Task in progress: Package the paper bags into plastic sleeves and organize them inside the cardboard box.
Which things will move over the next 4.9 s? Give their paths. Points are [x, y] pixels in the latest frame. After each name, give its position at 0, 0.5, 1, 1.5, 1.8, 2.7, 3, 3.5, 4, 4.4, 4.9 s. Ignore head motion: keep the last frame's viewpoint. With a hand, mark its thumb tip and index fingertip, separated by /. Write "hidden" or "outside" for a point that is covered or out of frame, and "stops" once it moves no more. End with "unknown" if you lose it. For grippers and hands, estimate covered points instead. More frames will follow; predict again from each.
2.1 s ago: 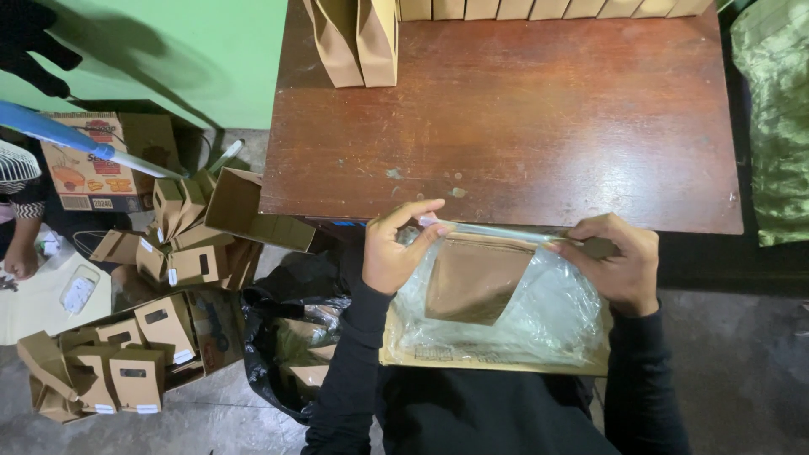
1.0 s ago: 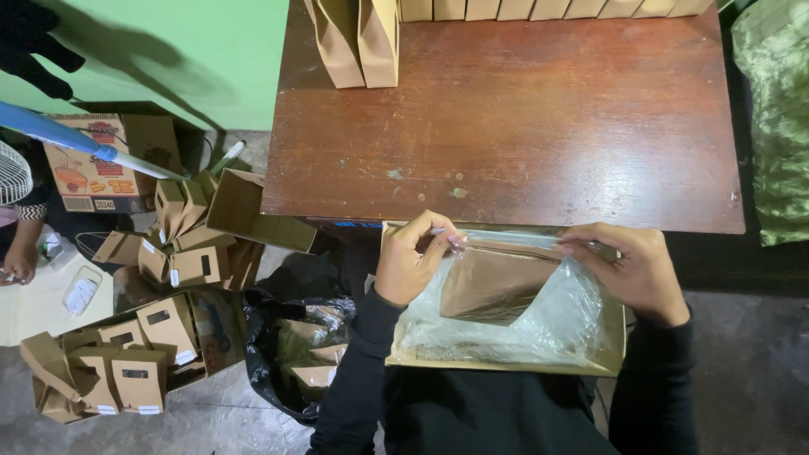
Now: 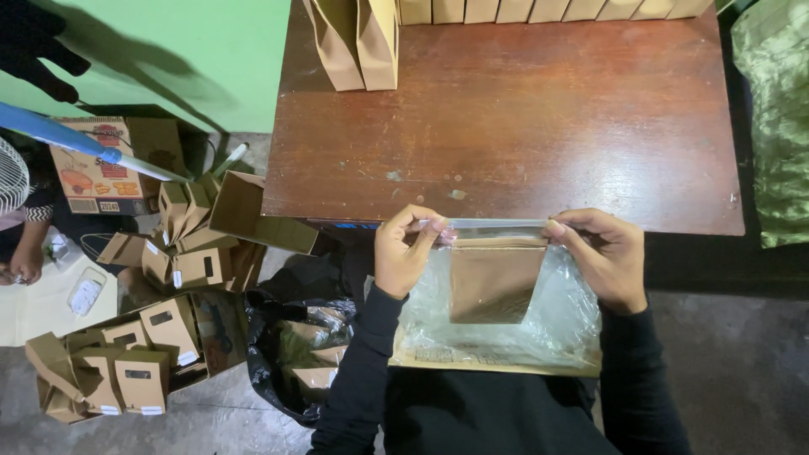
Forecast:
left hand: [448, 219]/[447, 220] [433, 228]/[438, 217] [427, 229]/[436, 223] [427, 234]/[438, 230] [444, 238]/[438, 230] [446, 233]/[446, 228] [444, 231]/[442, 231] [440, 231]/[443, 226] [435, 239]/[450, 232] [437, 240]/[449, 232] [435, 234]/[443, 230]
right hand: [547, 222]/[547, 220] [557, 238]/[549, 223] [560, 245]/[554, 242] [553, 244]/[558, 240] [553, 242]/[555, 231] [553, 239]/[552, 239] [549, 243]/[555, 239] [546, 242]/[539, 235] [549, 249]/[536, 245] [543, 251]/[540, 247] [549, 240]/[547, 234]

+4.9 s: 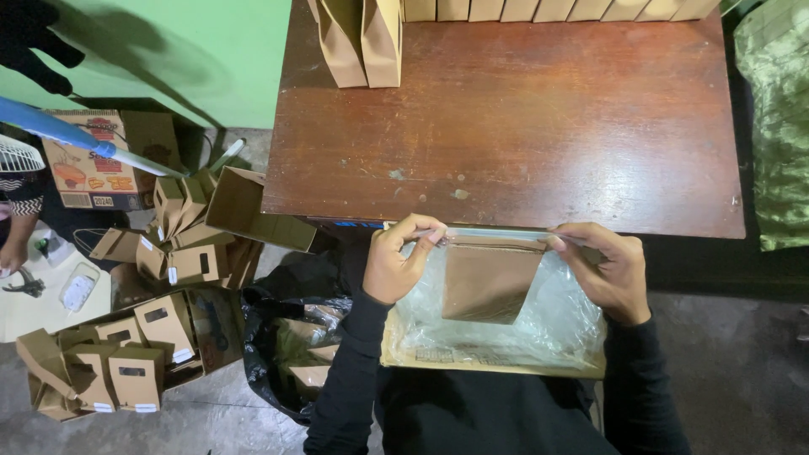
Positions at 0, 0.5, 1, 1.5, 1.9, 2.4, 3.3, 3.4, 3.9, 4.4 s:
left hand: [438, 232]/[447, 229] [442, 237]/[447, 239] [440, 239]/[450, 236] [432, 243]/[447, 239] [428, 243]/[443, 246] [447, 250]/[450, 239] [459, 244]/[458, 246] [459, 244]/[459, 247] [447, 252]/[459, 244] [441, 243]/[448, 247]
right hand: [552, 240]/[551, 234] [560, 244]/[555, 246] [557, 246]/[553, 241] [567, 256]/[557, 249] [565, 255]/[556, 252] [551, 256]/[556, 251] [554, 251]/[551, 246] [554, 252]/[549, 247] [563, 260]/[548, 242] [567, 250]/[544, 250]

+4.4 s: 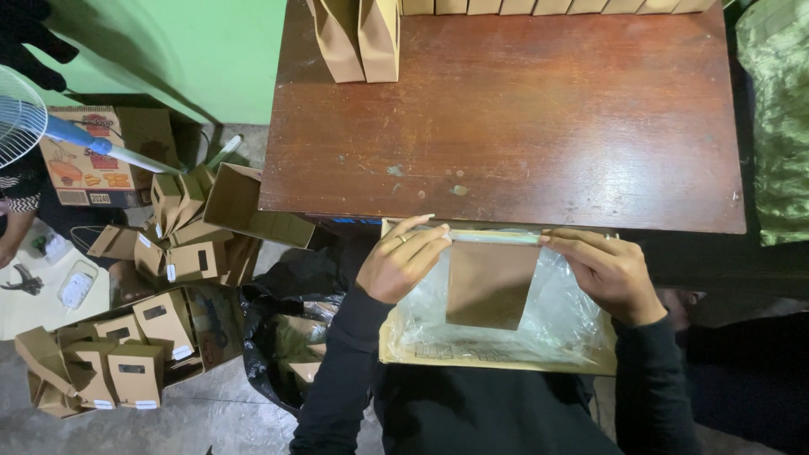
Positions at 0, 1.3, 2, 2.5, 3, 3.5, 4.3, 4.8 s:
brown paper bag in clear plastic sleeve: [489, 281] [509, 279] [506, 285] [509, 284] [510, 284] [511, 284] [517, 286] [516, 289]
left hand: [439, 238]/[446, 241] [451, 253]/[464, 251] [468, 261]/[464, 256] [466, 269]/[467, 260] [466, 269]/[471, 257] [472, 273]/[478, 258] [479, 279]/[486, 266] [467, 282]/[481, 275]
right hand: [567, 243]/[543, 244] [547, 237]/[565, 250] [544, 256]/[555, 239] [558, 254]/[573, 252] [551, 247]/[578, 267] [545, 249]/[551, 253] [540, 250]/[573, 223] [538, 253]/[569, 229]

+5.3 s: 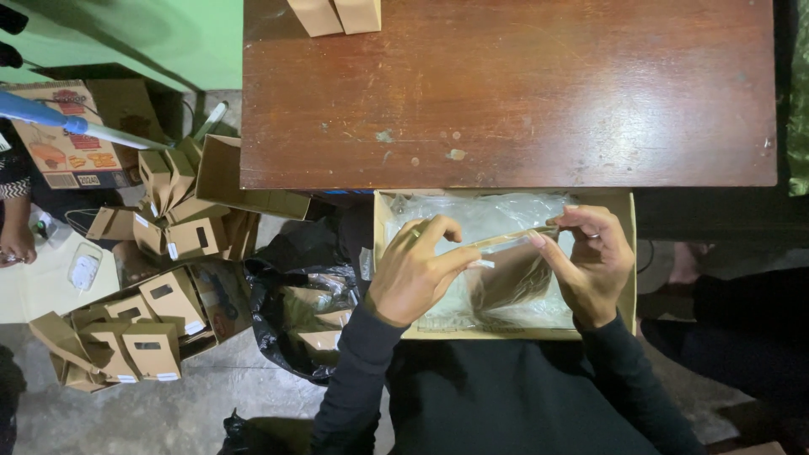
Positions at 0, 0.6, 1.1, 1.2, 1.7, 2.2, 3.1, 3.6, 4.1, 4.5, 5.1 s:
brown paper bag in clear plastic sleeve: [511, 270] [503, 275] [501, 276] [500, 278] [494, 284] [494, 285] [488, 285] [473, 279] [279, 241] [115, 266] [279, 318]
left hand: [472, 261]/[478, 255] [468, 261]/[474, 255] [472, 258]/[460, 262] [483, 265]/[460, 265] [484, 269]/[487, 250] [492, 261]/[512, 267] [474, 276]/[521, 265] [453, 287]/[475, 266] [223, 302]/[206, 277] [121, 305]/[127, 287] [284, 353]/[288, 331]
right hand: [532, 236]/[566, 214] [527, 243]/[558, 222] [522, 246]/[551, 226] [520, 249]/[545, 230] [511, 252]/[533, 242] [539, 253]/[532, 252] [562, 272]/[526, 260] [570, 246]/[540, 231] [523, 234]/[514, 239] [493, 245]/[493, 256] [443, 268]/[444, 264]

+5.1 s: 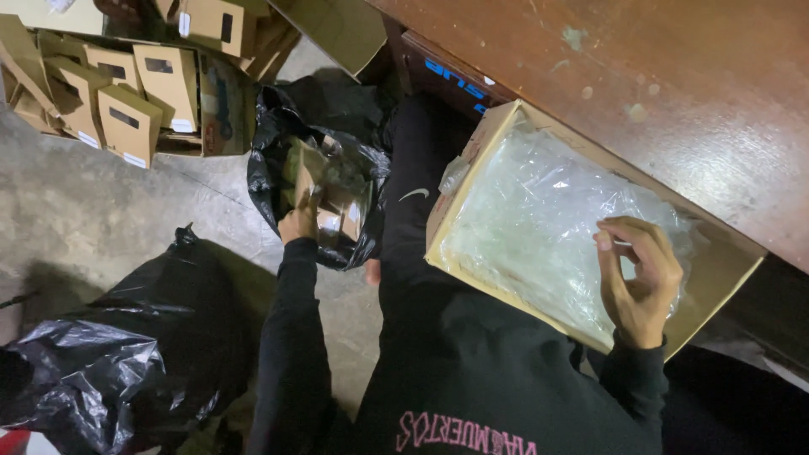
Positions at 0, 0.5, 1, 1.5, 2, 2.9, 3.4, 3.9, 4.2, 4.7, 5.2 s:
brown paper bag in clear plastic sleeve: [311, 174] [344, 172] [365, 161] [760, 297] stops
empty clear plastic sleeve: hidden hidden hidden hidden hidden [767, 291] [720, 261] [768, 279] [780, 284] [791, 268] outside
left hand: [304, 212]/[317, 193] [376, 191]/[370, 166] [389, 177]/[381, 159] [545, 119]/[552, 132] [606, 276]/[627, 228] [684, 296]/[676, 287] [618, 230]/[614, 172] [711, 215]/[686, 228] [708, 260]/[692, 218] [673, 244]/[660, 186] outside/[785, 256]
right hand: [599, 234]/[598, 229] [605, 240]/[600, 231] [646, 249]/[643, 239] [637, 284]/[632, 251] [677, 270]/[689, 256] outside outside outside outside outside outside

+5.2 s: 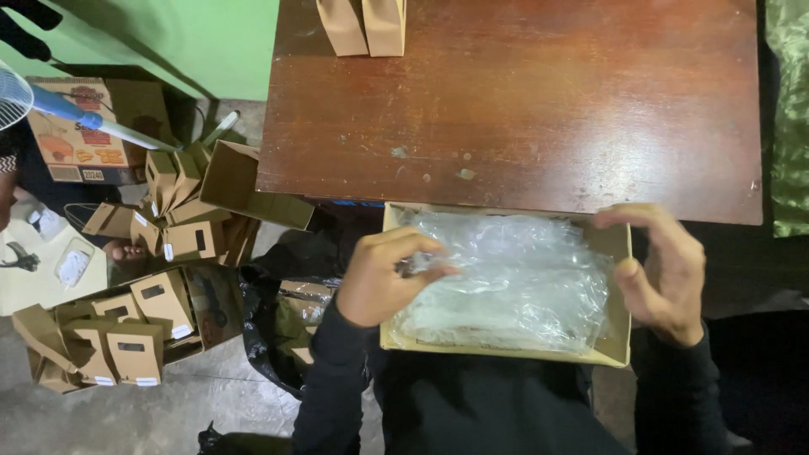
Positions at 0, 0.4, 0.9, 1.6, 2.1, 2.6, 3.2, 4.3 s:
empty clear plastic sleeve: [512, 259] [530, 264] [532, 273] [511, 253] [517, 200] [546, 170] [531, 180] [496, 137]
left hand: [457, 278]/[444, 256] [480, 291]/[466, 265] [456, 269]/[456, 264] [445, 241]/[457, 246] [466, 240]/[462, 249] [454, 216]/[443, 203] [471, 253]/[461, 222] [536, 264]/[518, 280]
right hand: [623, 260]/[604, 223] [609, 244]/[598, 246] [629, 266]/[615, 268] [597, 278]/[568, 237] [624, 210]/[604, 215] [580, 206]/[601, 174] [476, 185]/[469, 149] [566, 87]/[580, 50]

